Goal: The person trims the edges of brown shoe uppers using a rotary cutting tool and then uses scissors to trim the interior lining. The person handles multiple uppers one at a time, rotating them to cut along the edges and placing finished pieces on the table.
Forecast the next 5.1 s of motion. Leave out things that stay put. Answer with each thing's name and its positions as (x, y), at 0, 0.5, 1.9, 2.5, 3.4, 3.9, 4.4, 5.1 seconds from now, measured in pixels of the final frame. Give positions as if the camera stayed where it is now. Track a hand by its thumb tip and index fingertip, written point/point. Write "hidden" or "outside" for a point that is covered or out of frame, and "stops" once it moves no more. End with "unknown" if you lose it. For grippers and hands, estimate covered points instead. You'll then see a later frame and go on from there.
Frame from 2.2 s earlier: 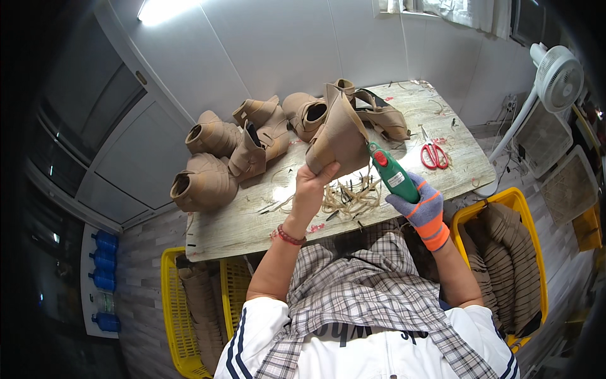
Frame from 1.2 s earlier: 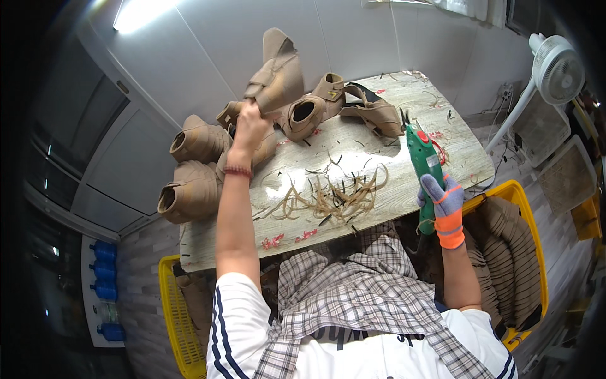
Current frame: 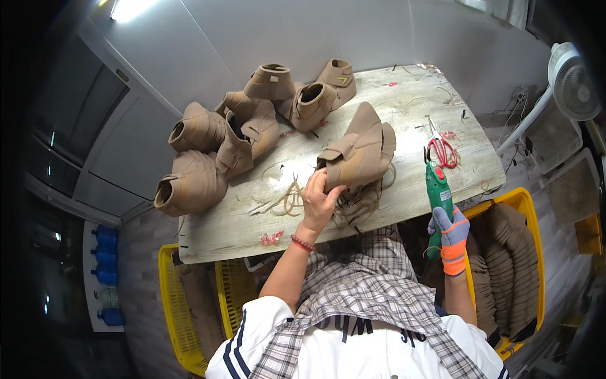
green electric cutter: (438, 197) (443, 205) (440, 219) (415, 217) (433, 222) (428, 223) (414, 222) (394, 205)
brown shoe upper: (355, 157) (365, 171) (387, 157) (348, 176) (335, 197) (342, 197) (348, 194) (315, 190)
brown shoe upper: (371, 147) (381, 170) (360, 157) (360, 159) (352, 174) (358, 174) (362, 170) (335, 148)
left hand: (342, 184)/(333, 176) (338, 177)/(338, 171) (334, 160)/(333, 162) (329, 184)/(332, 164) (294, 176)/(304, 169) (297, 176)/(310, 166) (302, 171)/(318, 164) (300, 184)/(305, 163)
right hand: (435, 209)/(436, 211) (436, 215)/(439, 214) (433, 231)/(437, 228) (405, 240)/(425, 217) (432, 240)/(449, 215) (427, 240)/(444, 213) (414, 241)/(433, 213) (387, 232)/(404, 202)

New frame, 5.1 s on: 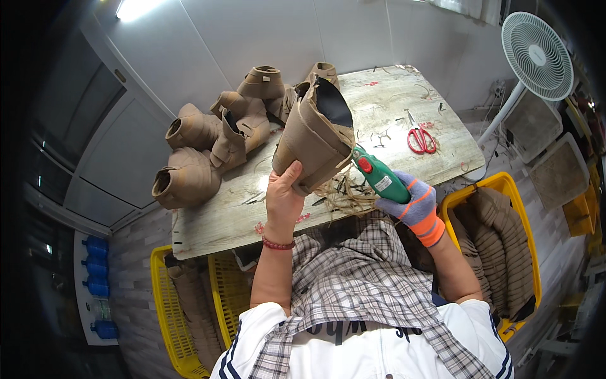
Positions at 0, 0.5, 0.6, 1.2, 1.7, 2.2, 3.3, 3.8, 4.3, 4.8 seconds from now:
green electric cutter: (381, 177) (380, 162) (382, 160) (397, 146) (412, 155) (377, 170) (392, 155) (396, 178) (394, 184) (376, 190)
brown shoe upper: (314, 138) (305, 130) (309, 130) (321, 140) (225, 45) (305, 128) (327, 136) (297, 151) (307, 156) (316, 155)
brown shoe upper: (325, 128) (321, 102) (324, 100) (350, 116) (253, 64) (243, 74) stops
left hand: (294, 162)/(298, 144) (321, 178)/(319, 172) (326, 180)/(323, 174) (310, 192)/(306, 177) (230, 74)/(220, 81) (294, 138)/(295, 125) (318, 188)/(320, 179) (255, 155)/(266, 144) (267, 158)/(274, 148) (278, 155)/(289, 145)
right hand: (377, 202)/(389, 174) (373, 187)/(385, 168) (375, 183)/(385, 168) (395, 157)/(395, 159) (407, 172)/(411, 166) (373, 195)/(386, 172) (391, 169)/(392, 171) (393, 198)/(408, 173) (393, 202)/(406, 176) (375, 211)/(387, 180)

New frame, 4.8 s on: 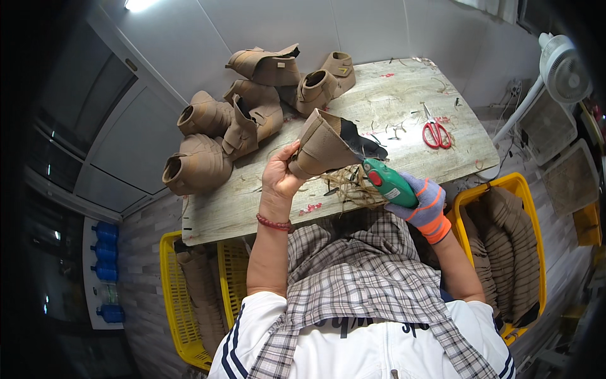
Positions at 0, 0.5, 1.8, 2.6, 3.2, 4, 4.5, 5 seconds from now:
green electric cutter: (389, 183) (414, 141) stops
red-handled scissors: (435, 131) (435, 131) (431, 127) (418, 156) (321, 241) (310, 231) (319, 249) (312, 256)
brown shoe upper: (329, 145) (265, 120) (336, 175) (309, 258) (305, 256) (304, 253) (305, 257) (305, 265)
left hand: (290, 144)/(302, 134) (246, 141)/(245, 133) (307, 166)/(316, 164) (266, 266)/(278, 264) (277, 261)/(289, 250) (281, 256)/(288, 246) (284, 274)/(288, 272) (290, 281)/(291, 277)
right hand: (387, 204)/(400, 174) (407, 152)/(426, 147) (436, 133)/(447, 131) (419, 146)/(414, 137) (350, 242)/(346, 227) (336, 231)/(334, 219) (342, 256)/(340, 243) (337, 263)/(332, 250)

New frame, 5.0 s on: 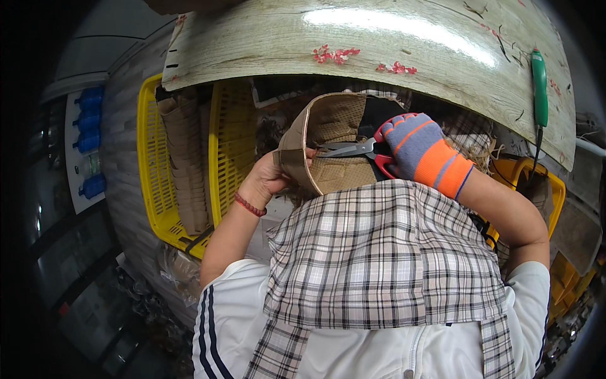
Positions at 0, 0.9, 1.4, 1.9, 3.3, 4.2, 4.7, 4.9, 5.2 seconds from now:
red-handled scissors: (371, 148) (397, 163) (406, 156) (408, 163) (415, 135) (410, 155) (396, 156) (391, 157) (380, 157)
brown shoe upper: (333, 142) (341, 145) stops
left hand: (305, 161)/(308, 153) (311, 161)/(315, 149) (310, 163)/(314, 151) (310, 163)/(316, 151) (314, 167)/(319, 153) stops
right hand: (385, 160)/(385, 139) (406, 173)/(409, 153) (417, 168)/(419, 151) (410, 177)/(415, 162) (417, 155)/(427, 131) (418, 170)/(427, 149) (409, 171)/(419, 154) (403, 172)/(412, 153) (393, 169)/(404, 155)

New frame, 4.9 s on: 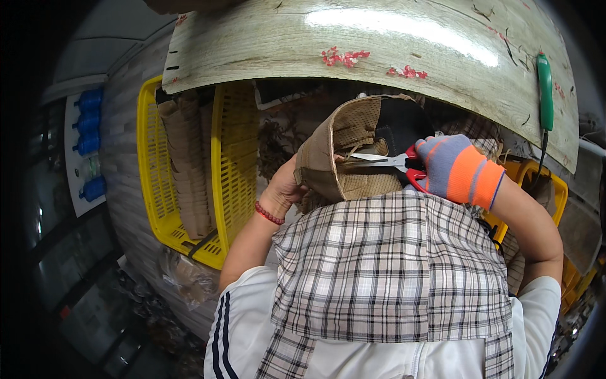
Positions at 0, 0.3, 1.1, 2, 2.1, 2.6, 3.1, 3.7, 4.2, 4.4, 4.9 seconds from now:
red-handled scissors: (400, 162) (389, 162) (393, 146) (403, 159) (400, 156) (379, 144) (383, 148) (466, 146) (455, 152) (449, 150) (487, 142)
brown shoe upper: (352, 148) (352, 147) (344, 142) (351, 142) (351, 140) (332, 132) (326, 128) (451, 13) (468, 34) stops
brown shoe upper: hidden hidden hidden hidden hidden hidden hidden hidden outside outside (317, 101)
left hand: (326, 171)/(332, 155) (324, 173)/(328, 157) (311, 124)/(317, 115) (321, 120)/(333, 119) (319, 114)/(333, 112) (300, 105)/(318, 101) (296, 104)/(305, 100) (469, 26)/(478, 22) outside outside (225, 83)/(248, 82)
right hand: (412, 178)/(421, 158) (402, 175)/(413, 160) (412, 166)/(422, 176) (400, 179)/(415, 165) (395, 177)/(414, 163) (389, 162)/(398, 168) (374, 172)/(403, 163) (452, 159)/(455, 153) (439, 157)/(447, 156) (432, 158)/(444, 155) (469, 158)/(482, 137)

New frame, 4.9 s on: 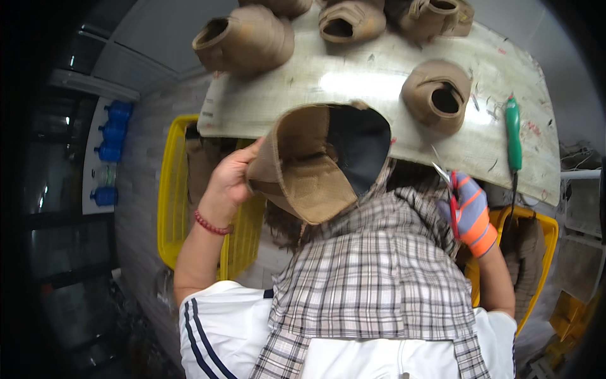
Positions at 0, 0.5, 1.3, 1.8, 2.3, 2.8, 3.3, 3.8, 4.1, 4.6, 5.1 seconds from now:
red-handled scissors: (452, 189) (394, 190) (376, 177) (374, 177) (409, 194) (410, 193) (416, 189) (391, 218) (386, 219) (387, 220) (380, 210)
brown shoe upper: (317, 161) (345, 200) (347, 191) (347, 193) (348, 193) (347, 195) (348, 194) (345, 198) stops
left hand: (255, 139)/(271, 141) (305, 195)/(314, 183) (307, 181)/(321, 173) (304, 180)/(320, 176) (305, 180)/(318, 177) (302, 183)/(314, 180) (305, 181)/(315, 176) (317, 209)/(319, 203) stops
right hand: (436, 204)/(447, 186) (404, 198)/(405, 176) (388, 186)/(390, 169) (386, 184)/(387, 167) (421, 199)/(421, 176) (422, 197)/(419, 166) (424, 199)/(427, 183) (400, 226)/(404, 211) (395, 227)/(398, 213) (396, 226)/(400, 210) (389, 217)/(392, 202)

